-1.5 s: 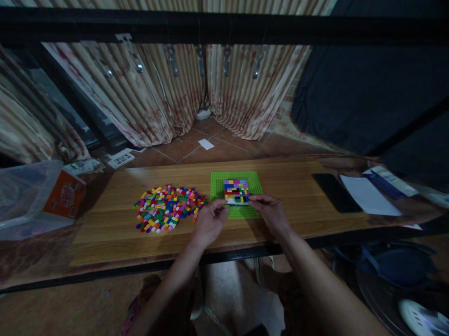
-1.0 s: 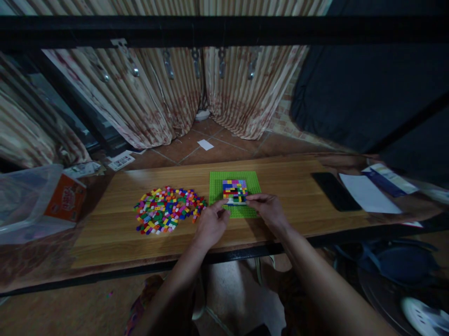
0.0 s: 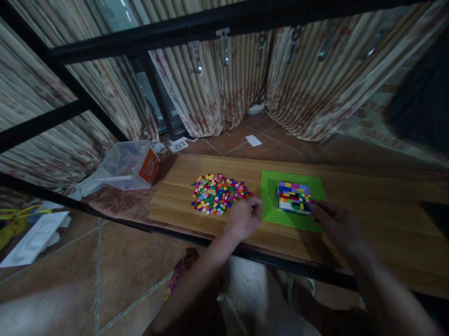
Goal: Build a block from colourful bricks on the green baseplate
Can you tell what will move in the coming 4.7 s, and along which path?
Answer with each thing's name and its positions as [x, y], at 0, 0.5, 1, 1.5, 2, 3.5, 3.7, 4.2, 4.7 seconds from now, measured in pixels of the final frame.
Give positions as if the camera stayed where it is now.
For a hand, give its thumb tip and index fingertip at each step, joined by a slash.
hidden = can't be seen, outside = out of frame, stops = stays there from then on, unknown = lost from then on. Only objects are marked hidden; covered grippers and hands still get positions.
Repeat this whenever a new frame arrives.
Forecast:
small blue-purple brick: hidden hidden hidden hidden [271, 198] [294, 203] stops
left hand: [259, 209]/[266, 207] [227, 209]/[232, 207] [227, 205]/[231, 204] [234, 203]/[237, 202] [274, 198]/[272, 197] [292, 206]/[293, 202] [292, 206]/[293, 202] [291, 205]/[293, 203] [290, 204]/[290, 206]

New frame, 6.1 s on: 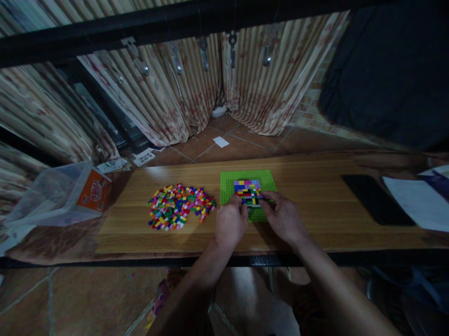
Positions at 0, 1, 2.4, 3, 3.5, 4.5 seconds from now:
small white brick: hidden hidden hidden [204, 195] [234, 204] hidden
left hand: [244, 205]/[242, 203] [245, 211]/[245, 198] [230, 230]/[231, 228] [201, 197]/[206, 197] [227, 206]/[229, 210] [239, 216]/[244, 203]
right hand: [262, 200]/[259, 195] [261, 201]/[260, 195] [193, 194]/[195, 195] [203, 194]/[206, 189] [236, 202]/[236, 198] [241, 204]/[240, 201]

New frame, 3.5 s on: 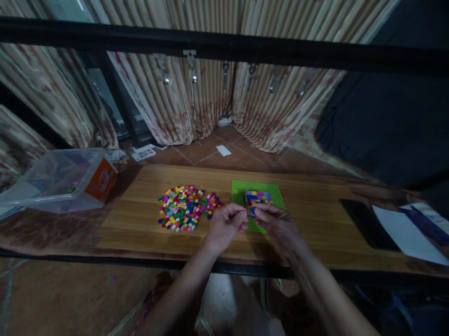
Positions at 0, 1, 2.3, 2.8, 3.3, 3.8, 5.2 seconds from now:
small red brick: hidden hidden [239, 210] [248, 208] [252, 205] [255, 204] [252, 207]
left hand: [247, 212]/[246, 217] [252, 224]/[255, 212] [240, 214]/[244, 213] [247, 211]/[251, 211] [250, 211]/[252, 212] [259, 207]/[256, 209] [248, 208]/[249, 214]
right hand: [257, 210]/[255, 206] [254, 213]/[252, 210] [256, 206]/[262, 202] [267, 203]/[267, 200] [269, 204]/[267, 200] [259, 208]/[256, 206] [259, 205]/[257, 204]

